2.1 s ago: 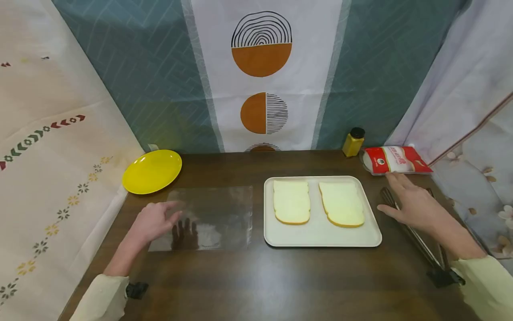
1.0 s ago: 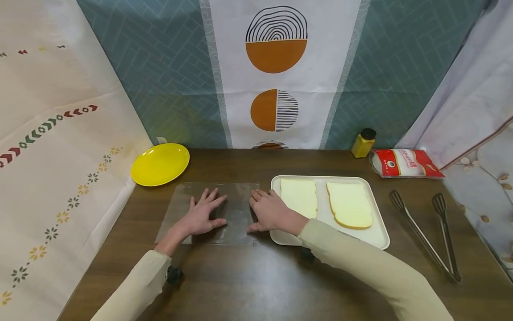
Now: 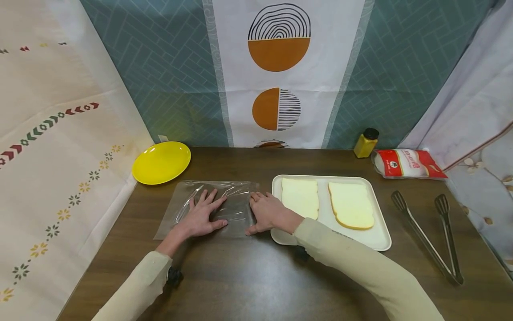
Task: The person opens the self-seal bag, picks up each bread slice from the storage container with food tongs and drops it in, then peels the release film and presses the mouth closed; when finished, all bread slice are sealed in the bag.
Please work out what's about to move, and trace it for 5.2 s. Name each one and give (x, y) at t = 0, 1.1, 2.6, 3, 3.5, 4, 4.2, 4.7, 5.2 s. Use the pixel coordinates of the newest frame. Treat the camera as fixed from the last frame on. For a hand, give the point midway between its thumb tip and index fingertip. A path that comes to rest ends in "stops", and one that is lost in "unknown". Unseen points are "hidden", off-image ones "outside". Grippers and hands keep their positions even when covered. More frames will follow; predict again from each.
left hand: (224, 209) (222, 206) (213, 201) stops
right hand: (246, 216) (246, 216) (246, 216) (245, 216) (244, 218) (245, 219) (245, 219) (246, 215) (308, 198)

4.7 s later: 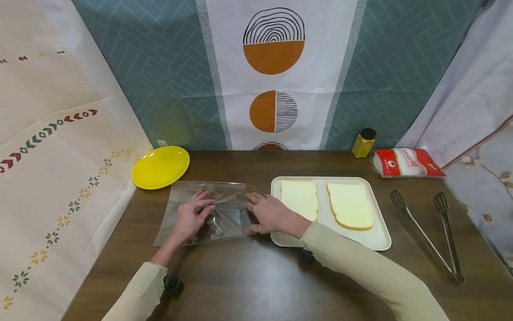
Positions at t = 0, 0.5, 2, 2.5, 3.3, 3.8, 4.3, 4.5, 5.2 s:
metal food tongs: (434, 236) (434, 236) (434, 232) (434, 232) (418, 233) (393, 245) (378, 247) (374, 246) (367, 241)
right hand: (245, 218) (306, 199) (441, 237) (438, 233) (422, 230) (393, 244) (379, 248) (376, 248) (369, 247)

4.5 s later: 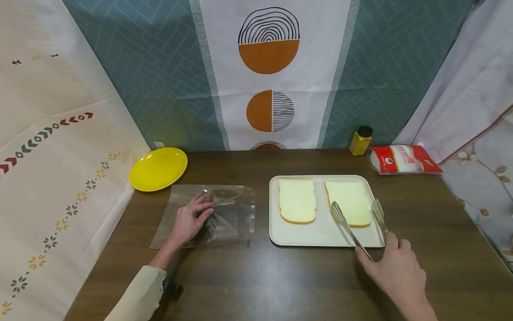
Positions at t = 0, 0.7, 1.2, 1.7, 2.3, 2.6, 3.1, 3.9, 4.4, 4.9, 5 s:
metal food tongs: (372, 243) (365, 238) (364, 237) (364, 237) (364, 237) (364, 238) (365, 241) (366, 241) (368, 240) (374, 240) (375, 240)
right hand: (374, 245) (367, 245) (364, 247) (364, 247) (364, 247) (366, 248) (366, 251) (367, 253) (369, 251) (375, 245) (376, 245)

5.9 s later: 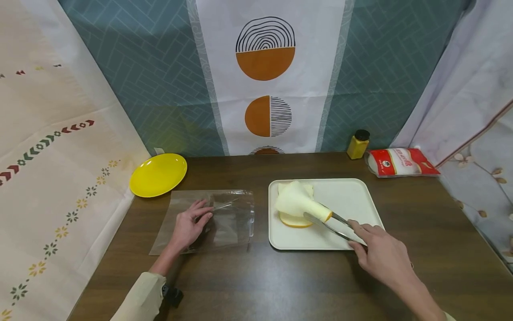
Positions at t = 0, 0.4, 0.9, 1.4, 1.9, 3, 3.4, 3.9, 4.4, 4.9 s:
metal food tongs: (345, 230) (325, 234) (308, 230) (296, 224) (279, 221) (261, 217) (258, 216) (254, 215) (251, 213) (246, 212)
white bread slice: (301, 202) (277, 215) (259, 220) (248, 219) (234, 219) (220, 216) (218, 216) (218, 215) (217, 213) (214, 212)
right hand: (348, 234) (324, 235) (309, 232) (296, 227) (278, 223) (260, 217) (256, 216) (253, 215) (251, 214) (244, 211)

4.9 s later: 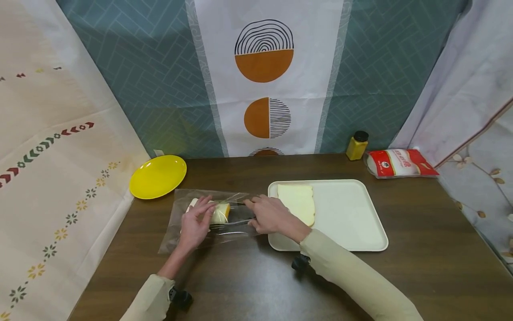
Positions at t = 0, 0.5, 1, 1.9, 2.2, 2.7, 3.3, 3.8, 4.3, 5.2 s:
metal food tongs: (245, 213) (248, 212) (256, 208) (307, 221) (316, 223) (318, 234) (309, 240) (304, 242) (316, 240) (314, 239)
right hand: (244, 213) (246, 211) (255, 208) (307, 221) (316, 228) (318, 242) (308, 250) (301, 250) (314, 249) (313, 248)

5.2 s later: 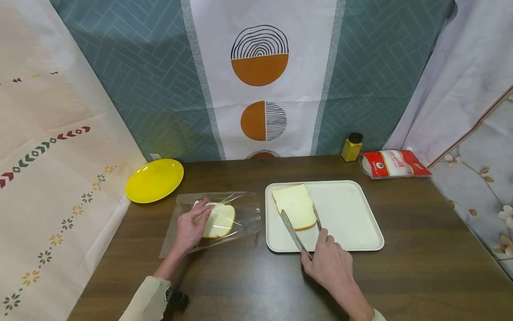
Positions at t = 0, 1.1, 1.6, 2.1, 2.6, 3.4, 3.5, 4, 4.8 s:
metal food tongs: (311, 240) (317, 238) (314, 241) (304, 243) (295, 239) (277, 228) (276, 227) (264, 224) (253, 221)
white bread slice: (294, 207) (288, 201) (275, 206) (261, 216) (252, 218) (235, 216) (234, 216) (225, 216) (217, 215)
right hand: (311, 248) (319, 242) (315, 243) (304, 245) (296, 241) (279, 229) (277, 228) (266, 225) (252, 222)

